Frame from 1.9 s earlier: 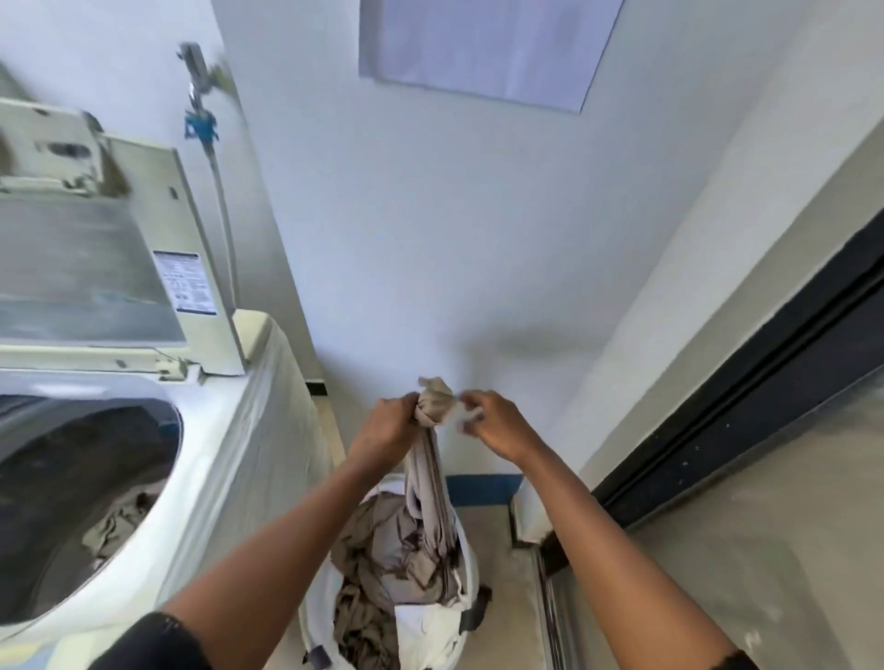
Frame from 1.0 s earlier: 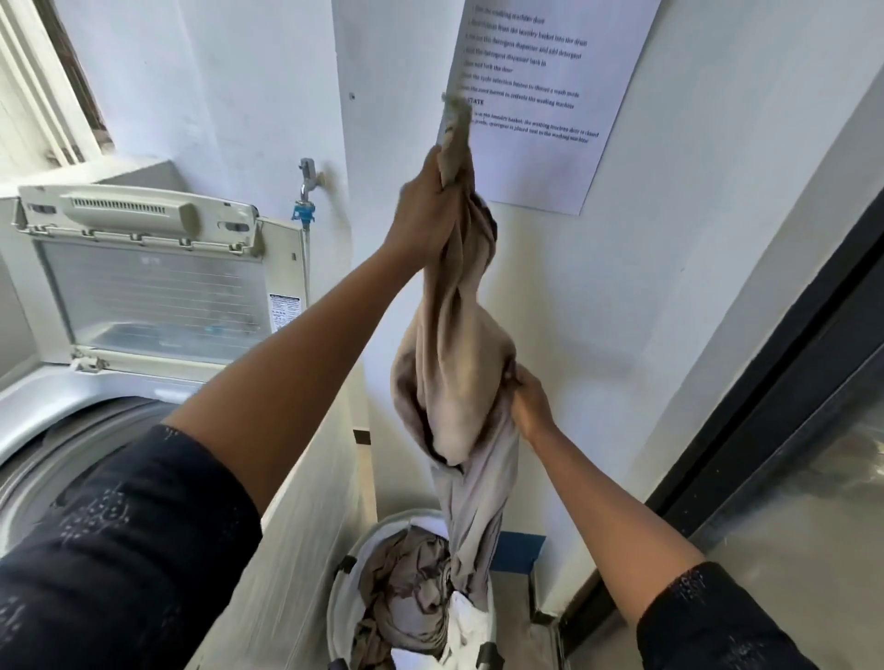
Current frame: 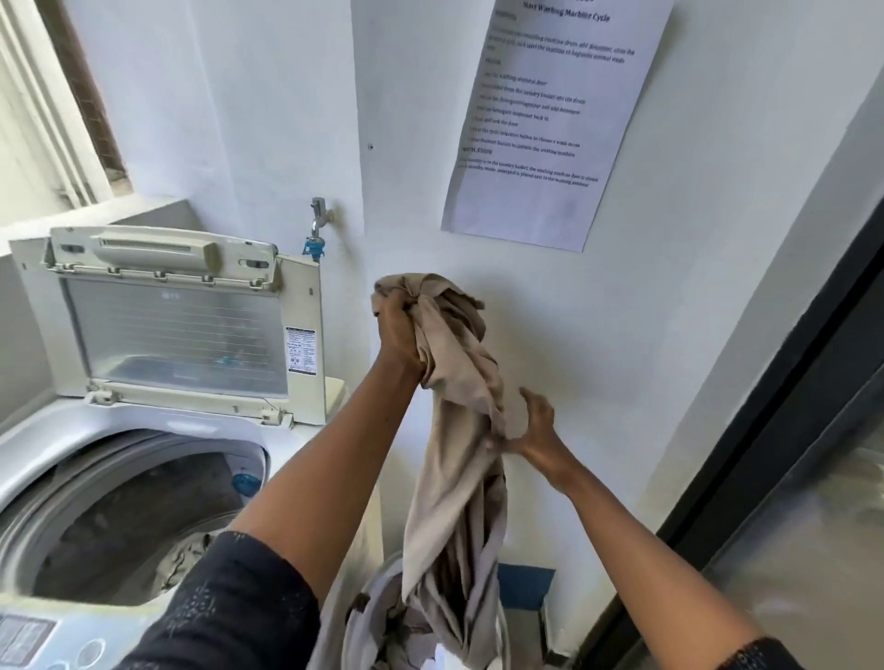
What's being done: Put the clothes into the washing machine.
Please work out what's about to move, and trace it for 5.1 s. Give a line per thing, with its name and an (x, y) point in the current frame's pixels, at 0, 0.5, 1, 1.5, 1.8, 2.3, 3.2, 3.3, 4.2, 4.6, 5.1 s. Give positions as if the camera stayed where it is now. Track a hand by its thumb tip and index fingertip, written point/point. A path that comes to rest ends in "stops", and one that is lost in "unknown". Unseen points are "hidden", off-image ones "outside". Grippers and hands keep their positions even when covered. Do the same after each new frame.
large beige sheet: (459, 463) (345, 448) (313, 349) (240, 481) (238, 584) (269, 608) (298, 583) (321, 591) (244, 434) (225, 523) (258, 518)
left hand: (403, 303)/(433, 296) (231, 250)/(252, 240) (75, 289)/(98, 286) (56, 414)/(74, 423) (174, 457)/(175, 464) (300, 578)/(334, 484) (328, 518)/(329, 528) (334, 486)/(334, 491) (67, 412)/(68, 424) (93, 470)/(98, 436) (323, 550)/(350, 490)
right hand: (482, 445)/(518, 390) (396, 505)/(392, 512) (398, 291)/(394, 285) (190, 367)/(203, 362) (216, 517)/(224, 501) (350, 496)/(343, 498) (340, 654)/(386, 577) (318, 651)/(382, 562) (219, 348)/(224, 323) (183, 516)/(194, 485) (375, 520)/(374, 516)

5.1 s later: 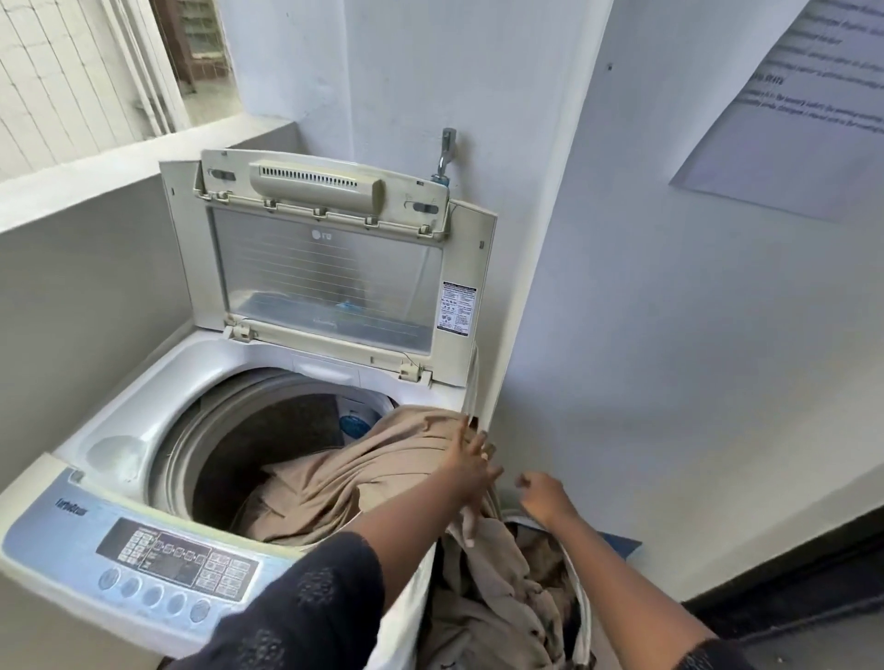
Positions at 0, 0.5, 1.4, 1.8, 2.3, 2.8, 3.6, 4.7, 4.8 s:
large beige sheet: (407, 477) (471, 512) (423, 423) (427, 458) (465, 483) (453, 488) (398, 476) (431, 466) (417, 455)
left hand: (479, 518)/(496, 459) (467, 442)/(468, 436) (204, 364)/(214, 344) (292, 483)/(297, 423) (443, 463)/(454, 413) (423, 400)/(432, 388) (279, 447)/(264, 448) (439, 411)/(448, 401) (414, 405)/(425, 391)
right hand: (525, 494)/(518, 488) (471, 532)/(520, 467) (331, 366)/(321, 348) (374, 496)/(371, 420) (468, 520)/(501, 435) (477, 416)/(477, 409) (482, 402)/(470, 390) (480, 501)/(514, 453) (475, 475)/(492, 451)

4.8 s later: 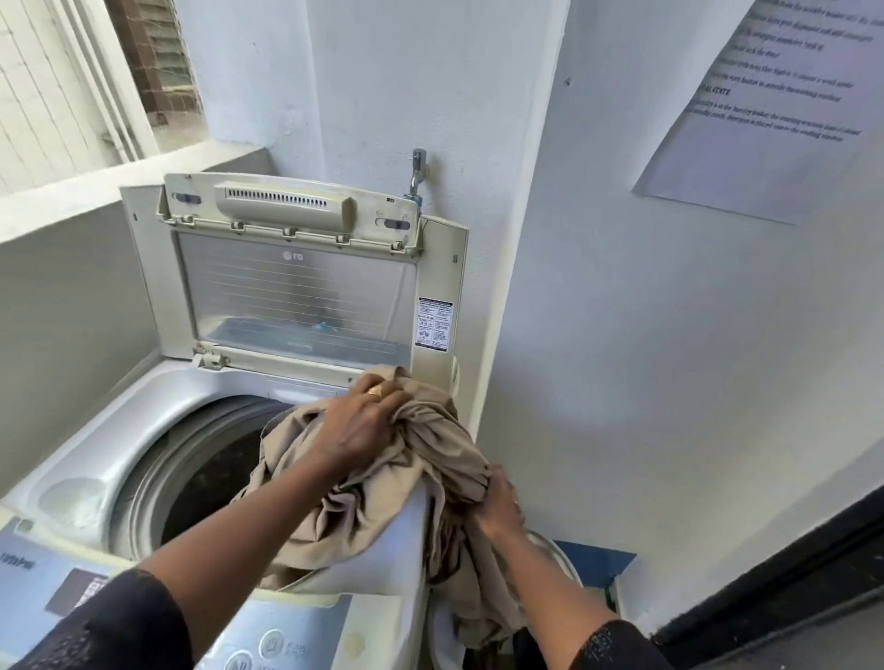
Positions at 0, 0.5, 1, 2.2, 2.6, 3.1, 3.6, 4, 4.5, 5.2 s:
large beige sheet: (401, 477) (324, 446) (361, 500) (340, 454) (302, 461) (344, 495) (345, 496) (310, 475) (256, 506) (262, 512)
left hand: (393, 424)/(405, 408) (215, 408)/(218, 407) (336, 413)/(348, 398) (312, 389)/(315, 358) (164, 445)/(171, 414) (425, 525)/(441, 433) (415, 455)/(419, 440) (261, 434)/(280, 405) (271, 479)/(268, 470) (533, 558)/(538, 534)
right hand: (462, 494)/(478, 468) (376, 403)/(365, 371) (340, 507)/(344, 499) (395, 398)/(399, 372) (250, 464)/(273, 415) (457, 460)/(461, 422) (427, 468)/(427, 460) (279, 438)/(279, 411) (330, 495)/(328, 493) (551, 561)/(547, 560)

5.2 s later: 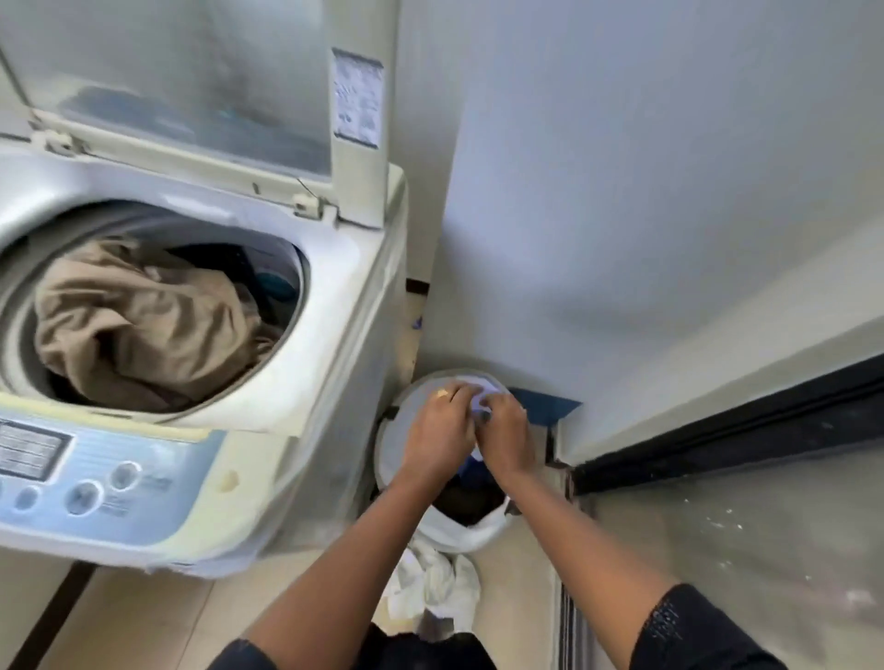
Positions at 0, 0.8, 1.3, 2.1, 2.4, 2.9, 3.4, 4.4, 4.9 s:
white garment: (431, 583) (417, 574) (417, 582) (498, 509) (503, 452) (137, 64) outside (233, 294) (247, 263)
left hand: (461, 406)/(473, 382) (415, 581)/(385, 552) (379, 584)/(384, 567) (447, 503)/(451, 476) (388, 340)/(396, 307) outside outside (169, 277)/(177, 291) (441, 267)/(452, 258)
right hand: (484, 408)/(481, 406) (428, 607)/(437, 585) (455, 583)/(452, 560) (526, 505)/(527, 498) (513, 393)/(521, 373) outside outside (275, 256)/(272, 261) (466, 299)/(452, 290)

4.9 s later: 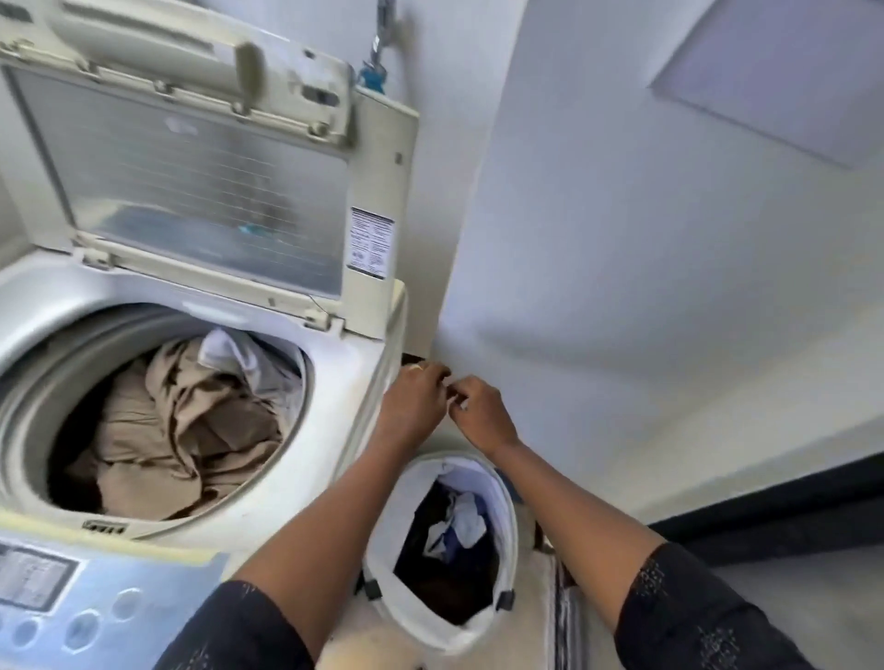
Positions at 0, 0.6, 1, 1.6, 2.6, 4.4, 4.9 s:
blue and grey polo shirt: (459, 528) (459, 528) (460, 530) (458, 518) (531, 380) outside outside
left hand: (436, 380)/(446, 370) (433, 550)/(428, 540) (438, 545)/(426, 534) (440, 477)/(448, 483) (495, 172)/(505, 191) unknown
right hand: (458, 408)/(445, 398) (470, 549)/(471, 551) (464, 531)/(456, 519) (496, 515)/(492, 494) (571, 268)/(561, 270) outside (11, 144)/outside

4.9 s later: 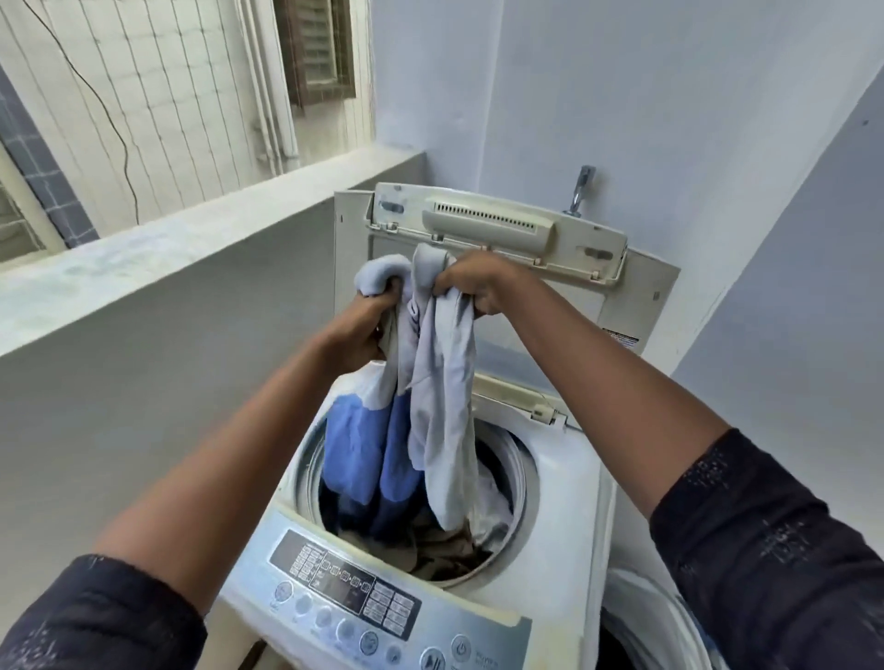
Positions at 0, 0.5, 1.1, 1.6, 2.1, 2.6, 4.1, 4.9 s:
blue and grey polo shirt: (403, 414) (432, 511) (456, 537) (476, 560) hidden hidden hidden hidden
brown jacket: outside outside outside outside outside outside (789, 656) (872, 540)
left hand: (407, 283)/(419, 305) (424, 498)/(418, 464) (561, 450)/(566, 437) (693, 570)/(688, 555) outside outside (728, 553)/(726, 527) outside
right hand: (441, 296)/(440, 291) (465, 483)/(467, 474) (608, 465)/(585, 453) (746, 584)/(730, 589) outside (577, 669)/(567, 655) (790, 573)/(786, 573) outside

